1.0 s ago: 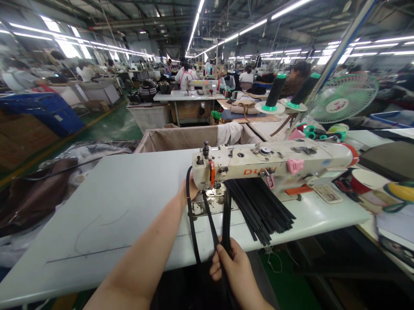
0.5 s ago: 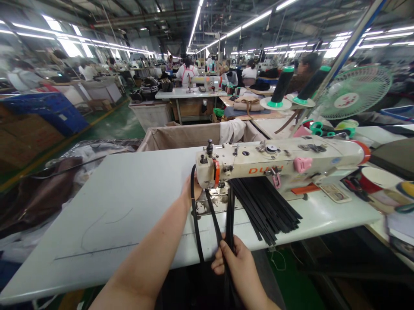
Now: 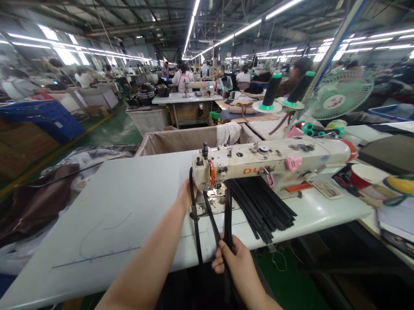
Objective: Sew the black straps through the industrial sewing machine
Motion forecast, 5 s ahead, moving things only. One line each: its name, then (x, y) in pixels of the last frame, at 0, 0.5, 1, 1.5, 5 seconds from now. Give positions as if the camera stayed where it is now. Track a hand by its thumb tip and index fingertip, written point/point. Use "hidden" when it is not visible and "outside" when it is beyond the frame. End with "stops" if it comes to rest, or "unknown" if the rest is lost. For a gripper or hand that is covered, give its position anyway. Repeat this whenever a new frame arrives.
small bunch of black straps: (228, 224) (230, 227) (233, 234) (235, 232) (239, 223)
short black strap: (212, 220) (214, 223) (211, 215) (207, 199) hidden
right hand: (219, 236)/(220, 236) (219, 241)/(220, 241) (232, 246)/(225, 249) (232, 243)/(226, 246) (241, 229)/(238, 218)

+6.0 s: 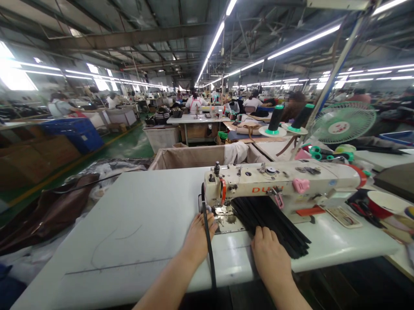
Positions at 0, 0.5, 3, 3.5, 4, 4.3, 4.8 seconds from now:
bunch of black straps: hidden (251, 223) (239, 240) (240, 245) (242, 251) (244, 256) (246, 259)
short black strap: hidden hidden (220, 237) (221, 239) (219, 239) (217, 228) hidden
right hand: (260, 236)/(257, 233) (257, 235)/(256, 231) (225, 253)/(228, 256) unknown

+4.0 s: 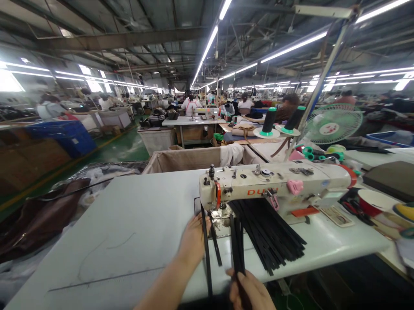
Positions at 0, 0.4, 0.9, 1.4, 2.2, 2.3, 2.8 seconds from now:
long black strap: (207, 250) (206, 246) (205, 247) (204, 246) (201, 246) stops
bunch of black straps: (239, 255) (240, 260) (242, 263) (243, 264) (234, 259) stops
short black strap: (215, 243) (213, 231) hidden hidden hidden hidden hidden
left hand: (208, 222)/(213, 219) (208, 223)/(211, 220) (208, 222)/(212, 221) (207, 222)/(212, 222) (208, 202)/(208, 198) (206, 202)/(208, 199) (205, 203)/(207, 201)

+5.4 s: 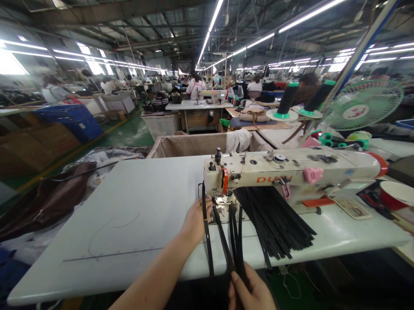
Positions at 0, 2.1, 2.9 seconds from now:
left hand: (209, 206)/(214, 203) (213, 213)/(217, 207) (213, 214)/(216, 208)

